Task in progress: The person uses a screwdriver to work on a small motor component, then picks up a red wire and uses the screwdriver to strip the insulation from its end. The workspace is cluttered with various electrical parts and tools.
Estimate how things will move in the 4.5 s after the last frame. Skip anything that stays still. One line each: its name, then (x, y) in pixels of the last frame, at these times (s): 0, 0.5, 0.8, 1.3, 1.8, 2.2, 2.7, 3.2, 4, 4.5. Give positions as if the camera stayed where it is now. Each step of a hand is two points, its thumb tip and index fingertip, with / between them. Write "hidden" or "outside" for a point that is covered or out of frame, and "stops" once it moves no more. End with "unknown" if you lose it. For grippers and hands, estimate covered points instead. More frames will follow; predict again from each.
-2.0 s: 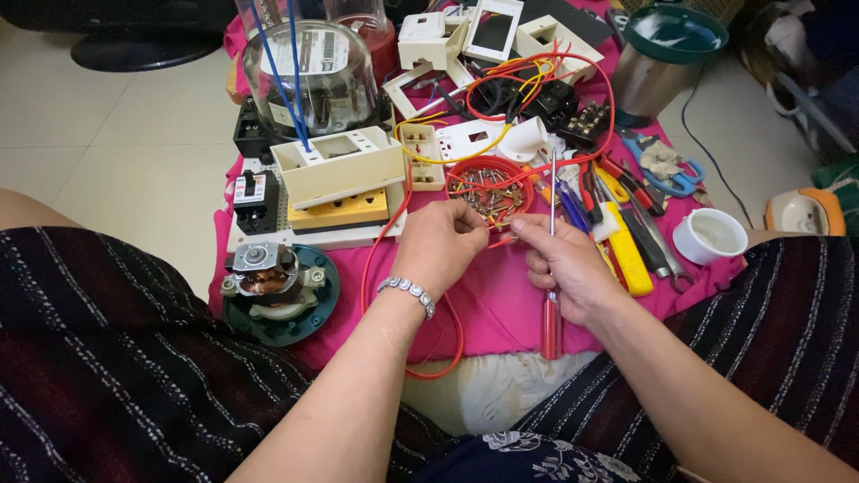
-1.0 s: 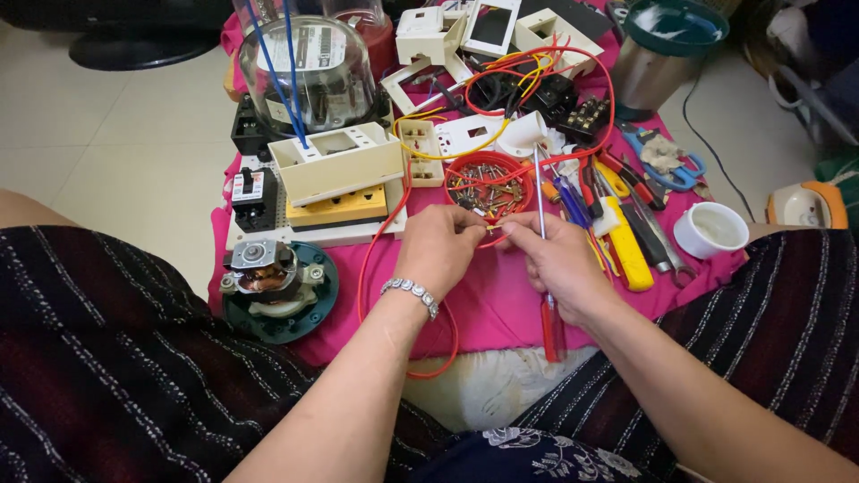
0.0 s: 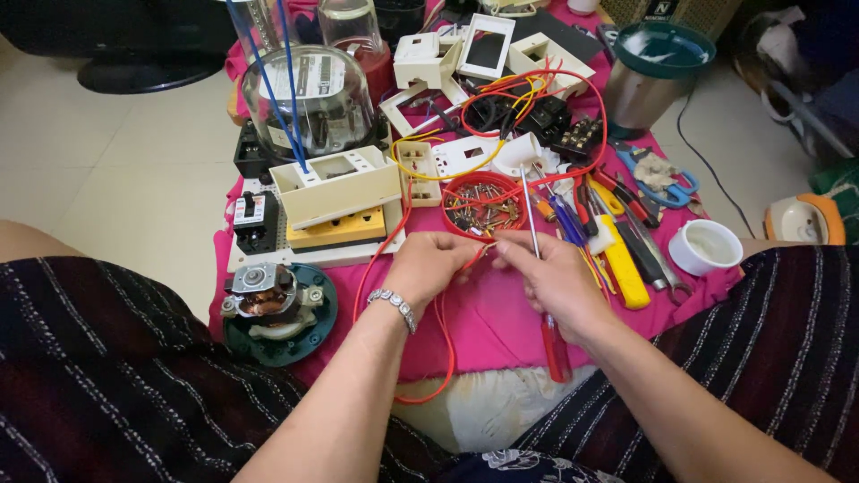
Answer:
red-handled screwdriver: (541, 274) (538, 236) (498, 209) (548, 263) (545, 273) (543, 273) (542, 275) (543, 271) (549, 280) (547, 277)
looped red wire: (451, 365) (456, 352) (463, 351) (472, 346) stops
small brass terminal: (487, 246) (460, 218) (459, 209) (450, 200) stops
left hand: (474, 254)/(474, 251) (456, 228)/(453, 224) (457, 215)/(454, 213) (447, 210)/(444, 208) (448, 210)/(448, 210) (449, 210)/(448, 209) (444, 210)/(447, 209) stops
right hand: (503, 245)/(498, 242) (547, 184)/(514, 187) (514, 242)/(497, 236) (577, 313)/(565, 273) (575, 317)/(560, 283) (572, 315)/(557, 282) (565, 317)/(575, 289) (579, 302)/(574, 284) (584, 280)/(566, 315) (584, 279)/(558, 296)

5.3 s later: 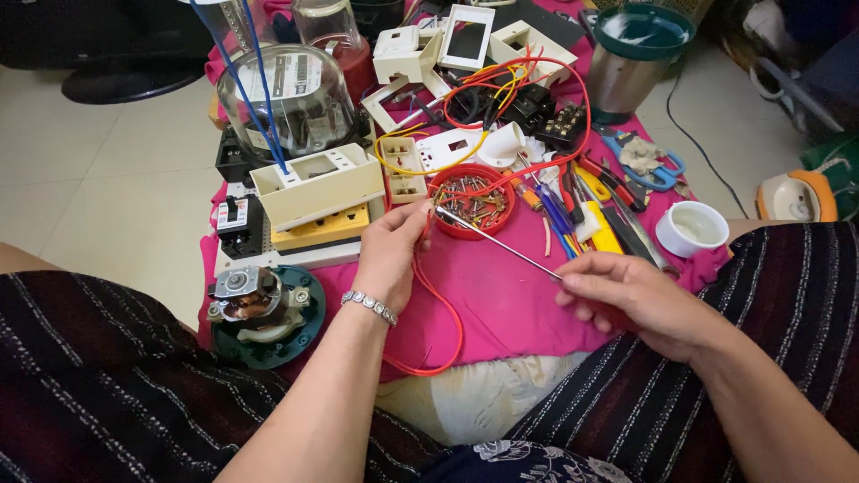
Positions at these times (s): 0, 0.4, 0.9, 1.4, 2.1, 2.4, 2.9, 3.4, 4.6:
red-handled screwdriver: (536, 264) (535, 265) (537, 270) (537, 270) (533, 262) (535, 266) (542, 274) (542, 274) (501, 206)
looped red wire: (460, 339) (461, 341) (462, 342) (461, 342) (463, 344) (462, 344) (462, 342) (462, 341) (475, 349)
small brass terminal: (435, 200) (436, 201) (438, 203) (437, 201) (433, 202) (435, 203) (441, 203) (442, 200) (449, 213)
right hand: (572, 279)/(558, 283) (571, 289)/(561, 281) (563, 297)/(559, 296) (572, 271)/(547, 283) (559, 299)/(551, 268) (562, 293)/(550, 271) (579, 283)/(553, 290) (582, 281)/(546, 292) (458, 235)/(461, 226)

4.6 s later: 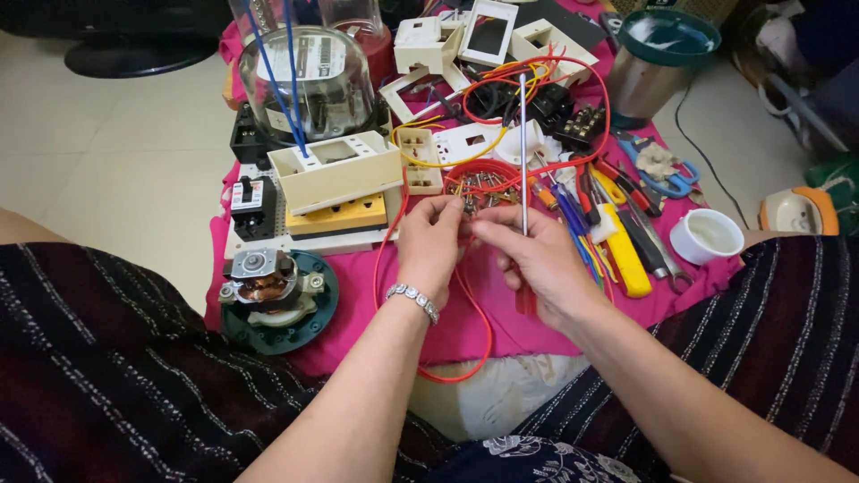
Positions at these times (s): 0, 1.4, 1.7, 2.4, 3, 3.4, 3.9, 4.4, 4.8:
red-handled screwdriver: (523, 201) (559, 216) (563, 221) (560, 222) (541, 221) (520, 254) (542, 267) (549, 267) (552, 273)
looped red wire: (487, 343) (500, 341) (504, 341) (504, 338) (506, 338) (494, 335) (497, 339) (495, 344) (475, 352)
small brass terminal: hidden hidden hidden hidden (479, 184) (443, 179) (451, 183) (453, 189) (458, 203)
left hand: (452, 203)/(457, 202) (492, 211)/(488, 208) (485, 206)/(479, 207) (486, 204)/(477, 204) (484, 195)/(470, 191) (442, 184)/(440, 184) (451, 183)/(448, 186) (451, 188)/(452, 193) (457, 198)/(456, 203)
right hand: (478, 228)/(480, 219) (521, 230)/(517, 219) (527, 228)/(523, 220) (528, 231)/(521, 225) (518, 232)/(510, 229) (537, 295)/(522, 252) (562, 303)/(547, 263) (576, 300)/(553, 262) (584, 288)/(559, 278)

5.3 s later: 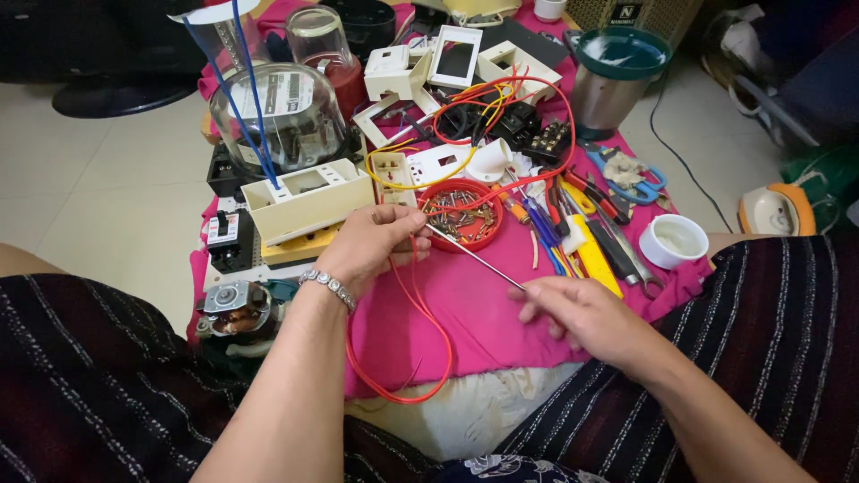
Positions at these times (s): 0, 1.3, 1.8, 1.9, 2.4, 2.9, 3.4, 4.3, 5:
red-handled screwdriver: (518, 286) (530, 317) (536, 336) (545, 335) (552, 340) (556, 345) (558, 352) (490, 298) (489, 307)
looped red wire: (450, 362) (449, 372) (447, 376) (448, 378) (446, 381) (446, 384) (442, 387) (453, 370) (458, 364)
small brass terminal: (424, 217) (443, 233) (451, 239) (453, 241) (456, 244) (458, 248) (458, 254) (436, 219) (432, 215)
left hand: (420, 213)/(422, 217) (438, 231)/(440, 235) (447, 236)/(447, 239) (449, 241)/(449, 242) (453, 244)/(453, 247) (457, 251)/(456, 256) (458, 259)/(457, 264) (429, 208)/(434, 219) (425, 207)/(423, 219)
right hand: (536, 290)/(516, 301) (519, 302)/(505, 310) (511, 315)/(510, 320) (515, 296)/(508, 315) (518, 291)/(498, 307) (516, 302)/(502, 311) (510, 318)/(504, 309) (437, 264)/(443, 259) (441, 254)/(445, 257)

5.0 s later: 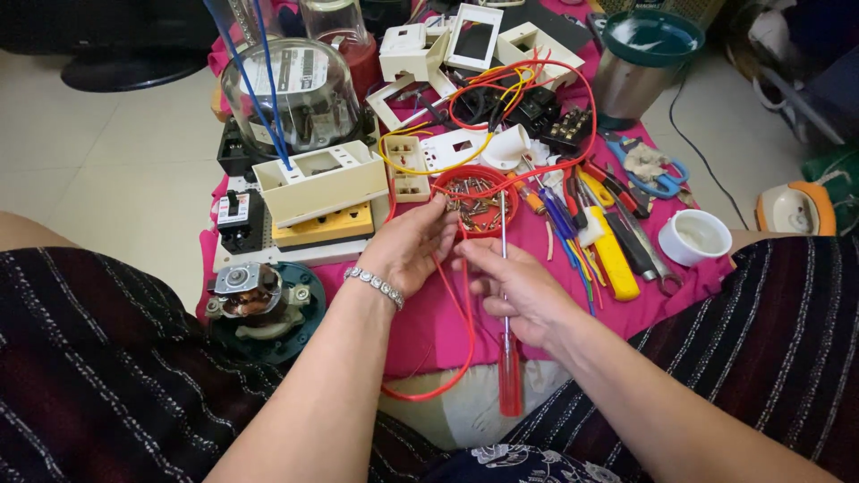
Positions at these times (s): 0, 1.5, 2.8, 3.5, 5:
looped red wire: (471, 356) (477, 356) (509, 381) (525, 385) (515, 376)
small brass terminal: (450, 203) (455, 210) (456, 209) (458, 208) (468, 202)
left hand: (443, 194)/(439, 207) (452, 202)/(451, 207) (456, 208)/(456, 208) (457, 206)/(463, 206) (467, 203)/(467, 207)
right hand: (459, 244)/(462, 247) (467, 241)/(466, 250) (471, 241)/(471, 251) (475, 244)/(470, 255) (477, 231)/(474, 238)

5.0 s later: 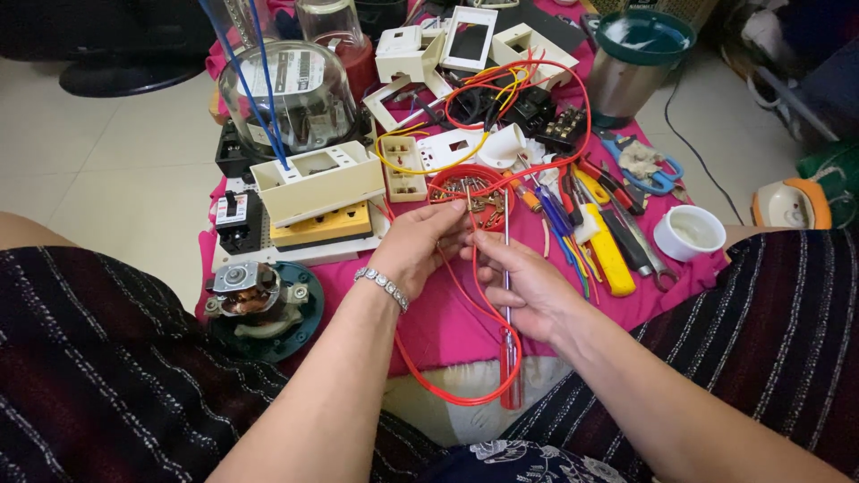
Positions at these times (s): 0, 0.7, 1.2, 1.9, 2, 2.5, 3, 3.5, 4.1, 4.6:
red-handled screwdriver: (507, 295) (507, 296) (512, 295) (514, 260) (516, 255) (557, 292) (554, 269) stops
looped red wire: (514, 373) (513, 369) (516, 367) (485, 353) stops
small brass terminal: (467, 200) (481, 200) (474, 199) (448, 204) (448, 203) (451, 206) (452, 208) (453, 212) stops
left hand: (466, 200)/(466, 205) (480, 201)/(483, 203) (473, 202)/(467, 200) (443, 207)/(440, 203) (443, 207)/(440, 201) (445, 210)/(443, 203) (444, 208)/(443, 204) (447, 210)/(446, 206) (452, 214)/(450, 210) (456, 215)/(452, 210)
right hand: (475, 228)/(473, 236) (478, 225)/(474, 235) (483, 224)/(484, 234) (495, 229)/(475, 224) (506, 222)/(480, 227) (559, 300)/(537, 276) (565, 294)/(549, 272) (562, 289)/(544, 272) (572, 283)/(546, 272) (568, 290)/(563, 288)

